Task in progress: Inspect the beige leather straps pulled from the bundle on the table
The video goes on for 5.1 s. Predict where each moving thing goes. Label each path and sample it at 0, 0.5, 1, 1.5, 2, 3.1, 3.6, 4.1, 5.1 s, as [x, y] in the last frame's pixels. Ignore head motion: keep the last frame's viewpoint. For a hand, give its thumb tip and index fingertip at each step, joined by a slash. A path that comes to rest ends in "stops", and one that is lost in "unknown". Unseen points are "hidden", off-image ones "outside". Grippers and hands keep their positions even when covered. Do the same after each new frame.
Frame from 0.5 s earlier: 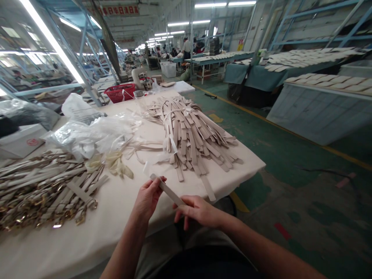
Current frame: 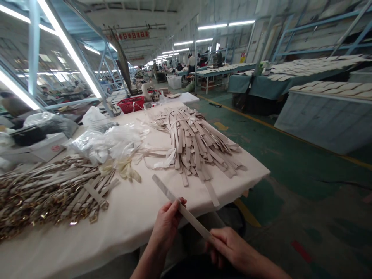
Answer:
beige leather strap: [191, 219] [198, 239] [203, 255] [167, 224] [202, 240] [192, 223] [186, 227] [185, 223] [182, 227]
clear plastic sleeve: [171, 197] [174, 211] [177, 213] [86, 197] [159, 208] [157, 192] [169, 204] [170, 207] [168, 212]
left hand: [182, 201]/[185, 201] [184, 214]/[187, 214] [186, 220]/[190, 225] [138, 201]/[146, 201] [178, 212]/[182, 220] [125, 167]/[126, 169] [174, 213]/[176, 216] [188, 227]/[190, 234] [180, 222]/[184, 223]
right hand: [203, 233]/[204, 247] [211, 257]/[212, 272] [224, 263]/[227, 277] [213, 257]/[216, 272] [231, 272]/outside [200, 233]/[201, 246] [191, 236]/[192, 251] [188, 234]/[191, 247] [186, 238]/[191, 251]

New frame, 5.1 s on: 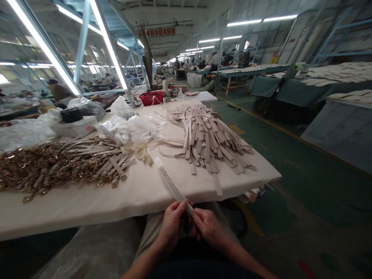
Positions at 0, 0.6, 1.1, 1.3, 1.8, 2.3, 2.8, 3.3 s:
beige leather strap: [186, 205] [183, 210] [179, 208] [181, 210] [177, 199] [178, 204] [180, 202] [181, 201]
clear plastic sleeve: [176, 191] [172, 193] [178, 207] [180, 207] [181, 204] [179, 206] [182, 204] [183, 204]
left hand: [185, 200]/[188, 203] [181, 199]/[184, 201] [176, 190]/[178, 192] [184, 199]/[187, 201] [184, 197]/[187, 197] [173, 190]/[174, 191] [176, 191]/[178, 190] [169, 184]/[172, 183]
right hand: [189, 213]/[192, 227] [188, 218]/[190, 231] [185, 216]/[187, 227] [183, 216]/[185, 224] [181, 207]/[184, 220] [181, 208]/[183, 220] [181, 206]/[184, 218] [181, 204]/[183, 216]

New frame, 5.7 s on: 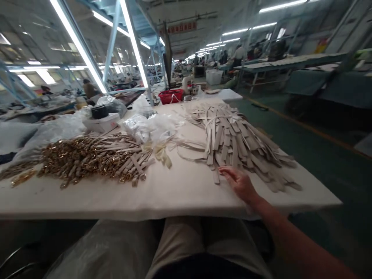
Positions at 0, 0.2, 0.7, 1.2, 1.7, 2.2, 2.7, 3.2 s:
clear plastic sleeve: hidden hidden hidden [165, 131] [203, 214] [190, 184] [193, 176] [194, 185]
right hand: [224, 174]/[219, 172] [228, 179]/[222, 177] [228, 189]/[223, 185] [227, 189]/[222, 185] [199, 179]/[193, 195] [186, 152]/[186, 157] [186, 148]/[185, 153] [188, 150]/[185, 152]

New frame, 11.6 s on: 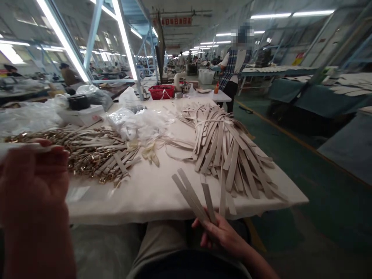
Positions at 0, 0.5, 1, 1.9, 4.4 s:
clear plastic sleeve: [162, 186] [160, 181] [164, 185] [165, 192] [186, 172]
handful of beige leather straps: [206, 220] [213, 220] [211, 220] [215, 222] [231, 228]
right hand: [202, 220]/[196, 223] [208, 214]/[205, 226] [202, 220]/[204, 227] [203, 224]/[209, 236] [222, 233]/[221, 240]

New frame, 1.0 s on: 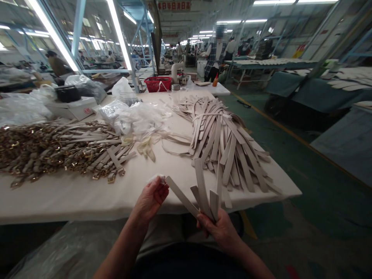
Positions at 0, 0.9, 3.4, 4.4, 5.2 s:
clear plastic sleeve: [159, 180] [160, 187] [182, 166] [186, 194] [184, 190]
handful of beige leather straps: [206, 215] [210, 216] [225, 221] [222, 236] [224, 249]
left hand: [161, 177]/[161, 179] [171, 193]/[171, 194] [188, 181]/[185, 181] [205, 229]/[205, 223] [217, 257]/[221, 245]
right hand: [197, 215]/[199, 221] [198, 218]/[204, 230] [217, 227]/[216, 234] [220, 250]/[218, 259] unknown

